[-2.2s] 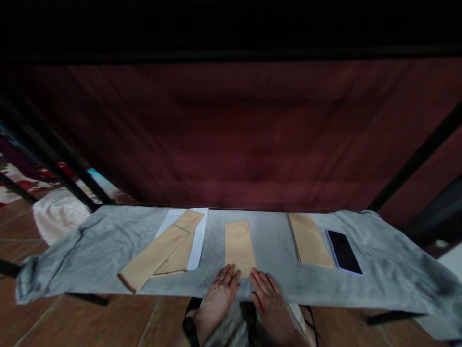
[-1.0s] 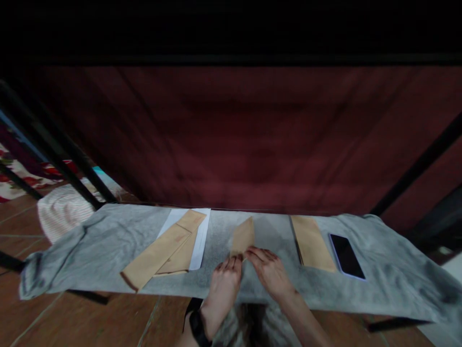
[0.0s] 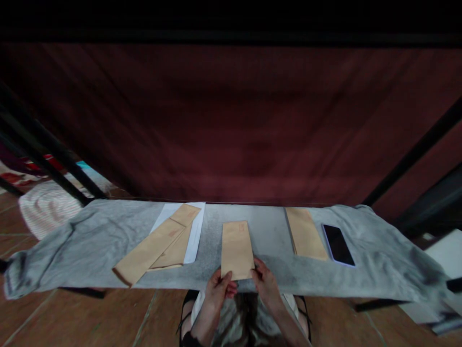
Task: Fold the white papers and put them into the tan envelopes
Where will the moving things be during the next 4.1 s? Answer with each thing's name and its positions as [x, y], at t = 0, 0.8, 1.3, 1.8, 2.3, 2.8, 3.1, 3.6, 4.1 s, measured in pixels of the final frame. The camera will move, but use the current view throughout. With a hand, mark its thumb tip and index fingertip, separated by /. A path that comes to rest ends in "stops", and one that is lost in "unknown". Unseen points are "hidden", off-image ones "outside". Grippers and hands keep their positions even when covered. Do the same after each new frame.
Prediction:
tan envelope: [237, 250] [252, 243] [274, 232] [307, 232] stops
left hand: [235, 272]/[231, 275] [252, 271]/[248, 263] unknown
right hand: [254, 269]/[250, 260] [270, 263]/[258, 260] [280, 257]/[277, 267] [308, 248]/[306, 256] [306, 253]/[302, 261] [298, 267]/[295, 267] [297, 268]/[296, 266] [295, 269]/[295, 266] [291, 269]/[289, 267]

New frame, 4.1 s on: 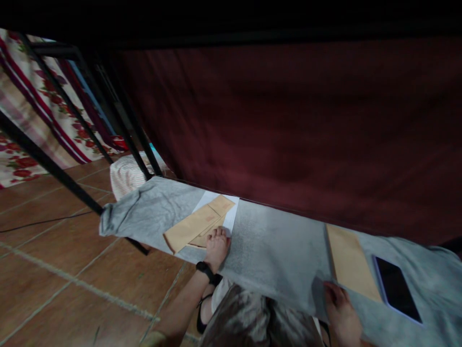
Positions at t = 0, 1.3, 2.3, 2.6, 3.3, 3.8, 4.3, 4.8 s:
white paper sheet: [216, 219] [213, 219] [240, 224] [273, 242] stops
left hand: [227, 239]/[225, 234] [224, 238]/[227, 236] [221, 242]/[222, 232] [240, 248]/[241, 237] [270, 268]/[274, 253] [256, 254]/[254, 239] [281, 233]/[279, 221] [261, 223]/[259, 213]
right hand: [328, 292]/[324, 288] [226, 232]/[230, 230] [258, 236]/[260, 240] [296, 263]/[300, 269] [274, 259]/[271, 247] [290, 269]/[294, 253] [289, 269]/[291, 253] [286, 252]/[287, 242]

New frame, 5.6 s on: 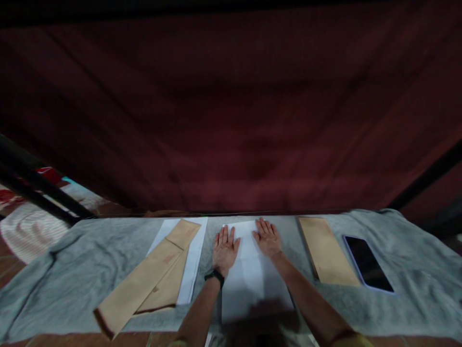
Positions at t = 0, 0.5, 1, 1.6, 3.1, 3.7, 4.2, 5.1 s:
white paper sheet: [251, 266] [251, 266] [251, 266] [251, 266] [251, 266] [251, 266] [251, 266] [255, 285]
left hand: [237, 241]/[233, 228] [238, 241]/[233, 229] [254, 276]/[250, 258] [229, 293]/[222, 273] [258, 244]/[252, 232] [222, 268]/[218, 253] [231, 330]/[237, 300] outside/[234, 342]
right hand: [255, 233]/[257, 222] [252, 270]/[249, 255] [255, 274]/[251, 257] [286, 291]/[285, 270] [281, 304]/[278, 281] [280, 301]/[280, 279] [282, 303]/[279, 281] [310, 332]/[292, 303]

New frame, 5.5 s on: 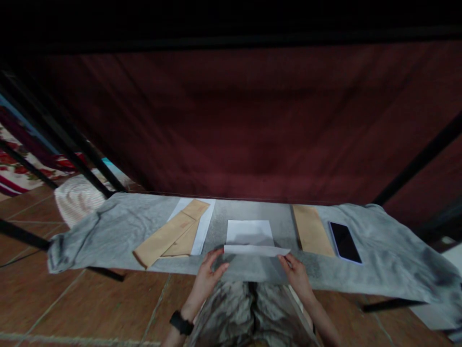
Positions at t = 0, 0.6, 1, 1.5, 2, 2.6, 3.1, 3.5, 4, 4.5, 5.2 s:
left hand: [226, 262]/[225, 252] [228, 247]/[226, 233] [233, 249]/[237, 237] [253, 257]/[252, 243] [255, 254]/[254, 240] [239, 237]/[237, 225] [236, 238]/[234, 226] [238, 239]/[235, 226] [243, 240]/[236, 227] [243, 240]/[235, 227] [256, 238]/[255, 226]
right hand: [280, 257]/[276, 259] [275, 248]/[273, 239] [274, 250]/[272, 242] [255, 249]/[251, 239] [260, 251]/[259, 237] [259, 250]/[258, 237] [243, 237]/[243, 228] [250, 238]/[252, 227] [265, 240]/[269, 229] [251, 258]/[248, 246] [254, 268]/[249, 256]

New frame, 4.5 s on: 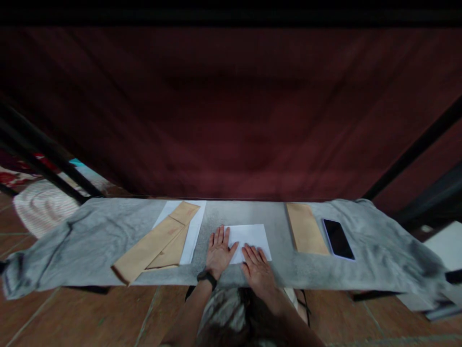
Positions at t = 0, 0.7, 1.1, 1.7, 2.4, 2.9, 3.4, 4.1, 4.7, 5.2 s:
left hand: [236, 244]/[228, 230] [249, 241]/[248, 228] [248, 241]/[247, 228] [235, 270]/[240, 255] [233, 252]/[230, 242] [231, 251]/[224, 241] [221, 251]/[224, 232] [239, 257]/[239, 242] [244, 263]/[241, 244] [238, 251]/[234, 237]
right hand: [244, 264]/[241, 250] [248, 273]/[243, 261] [251, 270]/[244, 258] [252, 272]/[243, 261] [248, 270]/[244, 253] [260, 244]/[255, 242] [273, 259]/[272, 245] [241, 244]/[239, 234] [256, 232]/[252, 226] [254, 256]/[252, 242]

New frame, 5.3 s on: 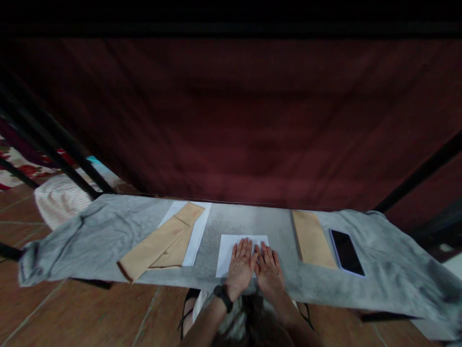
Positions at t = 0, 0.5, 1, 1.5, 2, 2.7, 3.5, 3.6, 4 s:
left hand: [253, 257]/[251, 244] [232, 254]/[228, 240] [231, 256]/[225, 241] [250, 262]/[248, 245] [230, 262]/[224, 246] [255, 270]/[256, 255] [235, 251]/[230, 238] [226, 254]/[225, 241] [227, 253]/[225, 248]
right hand: [258, 263]/[255, 248] [256, 262]/[256, 248] [248, 264]/[249, 249] [261, 271]/[261, 255] [261, 271]/[261, 255] [261, 273]/[262, 254] [261, 274]/[258, 256] [261, 271]/[262, 254] [260, 270]/[261, 254]

